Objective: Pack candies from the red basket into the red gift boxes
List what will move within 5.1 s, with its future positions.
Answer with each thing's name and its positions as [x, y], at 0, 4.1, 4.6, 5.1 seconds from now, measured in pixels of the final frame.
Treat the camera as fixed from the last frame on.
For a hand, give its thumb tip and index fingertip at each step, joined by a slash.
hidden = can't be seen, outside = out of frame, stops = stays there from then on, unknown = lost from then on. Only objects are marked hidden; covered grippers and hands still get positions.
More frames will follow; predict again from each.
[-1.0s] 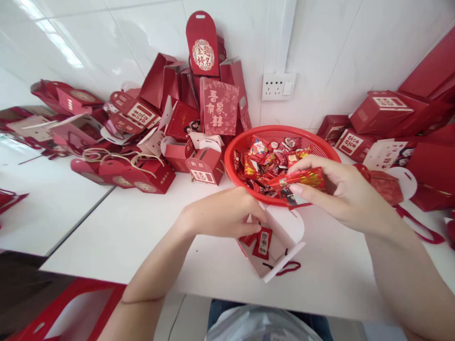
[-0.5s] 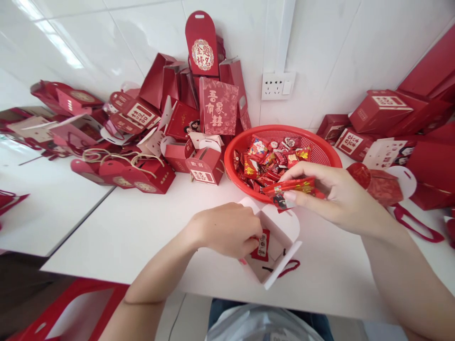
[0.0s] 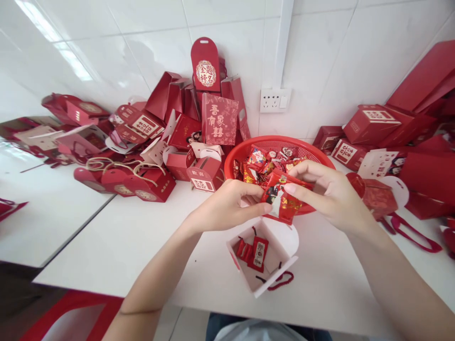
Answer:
red gift box with red cord handles: [262, 256] [259, 258] [257, 263] [264, 268]
handful of red wrapped candies: [284, 196] [263, 265] [263, 265] hidden
left hand: [272, 207]/[259, 217] [231, 247]/[239, 226] [230, 255]/[239, 231] [242, 289]/[248, 271]

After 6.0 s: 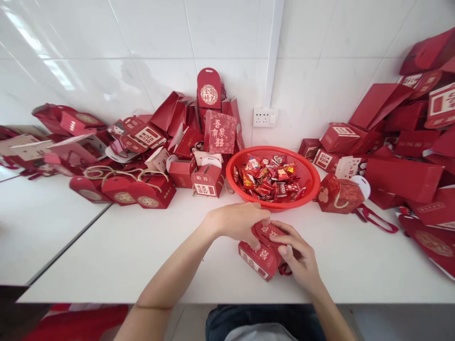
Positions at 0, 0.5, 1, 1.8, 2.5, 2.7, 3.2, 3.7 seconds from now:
red gift box with red cord handles: [263, 251] [262, 249] [262, 245] [262, 245] [266, 233] [265, 235] [270, 229] [275, 228]
left hand: [265, 251]/[260, 232] [262, 251]/[261, 235] [261, 252]/[259, 235] [258, 254]/[259, 234] [262, 249]/[255, 233] [256, 245]/[249, 231] [266, 207]/[267, 187] [285, 210]/[267, 153]
right hand: [279, 246]/[269, 241] [283, 238]/[284, 229] [283, 235]/[284, 231] [281, 239]/[282, 234] [330, 242]/[311, 229] [318, 247]/[290, 226] [298, 232]/[279, 198] [290, 222]/[264, 176]

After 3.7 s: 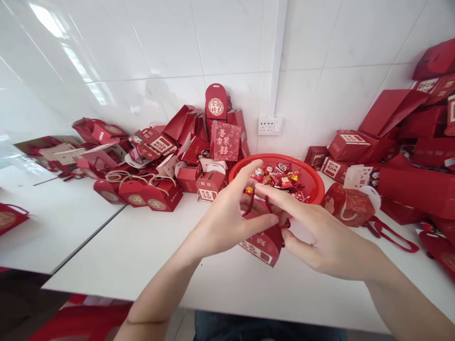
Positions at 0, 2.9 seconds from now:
red gift box with red cord handles: [262, 235] [125, 196]
left hand: [277, 218]/[262, 162] [203, 152]/[201, 150]
right hand: [283, 231]/[255, 184] [328, 252]/[322, 254]

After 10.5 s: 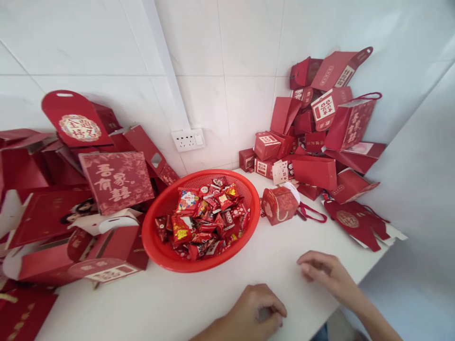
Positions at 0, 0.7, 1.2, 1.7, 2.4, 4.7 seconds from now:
red gift box with white slotted flaps: [267, 146] [267, 146] [267, 146] [267, 146] [267, 146] [265, 281]
small patterned red gift box with beige rope handle: [279, 204] [279, 204] [279, 204] [279, 206] [284, 201] [275, 194]
left hand: [278, 325]/[287, 324] [279, 324]/[290, 322] [278, 324]/[289, 323] [278, 323]/[290, 323] [280, 323]/[291, 323] outside
right hand: [297, 266]/[296, 272] [333, 175]/[334, 171] [304, 186]/[305, 183] [285, 195]/[281, 194] [297, 210]/[297, 210] [295, 307]/[267, 244]

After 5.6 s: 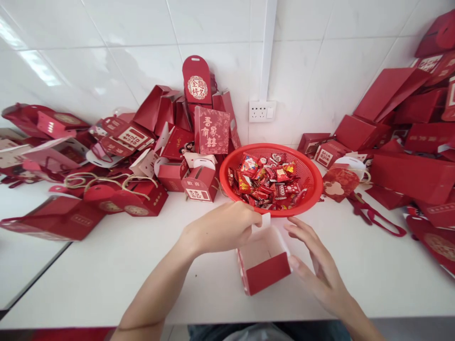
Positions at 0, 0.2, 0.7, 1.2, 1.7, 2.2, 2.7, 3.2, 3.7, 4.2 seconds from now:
red gift box with white slotted flaps: [280, 255] [271, 257] [279, 267] [273, 259] [270, 252] stops
right hand: [290, 257]/[285, 230] [281, 267]/[274, 237] [307, 296]/[296, 237] [294, 290]/[297, 232] [313, 206]/[303, 196] [273, 178]/[265, 162] [279, 192]/[271, 185] [278, 171]/[277, 164] [274, 192]/[264, 180] [273, 187]/[266, 185]

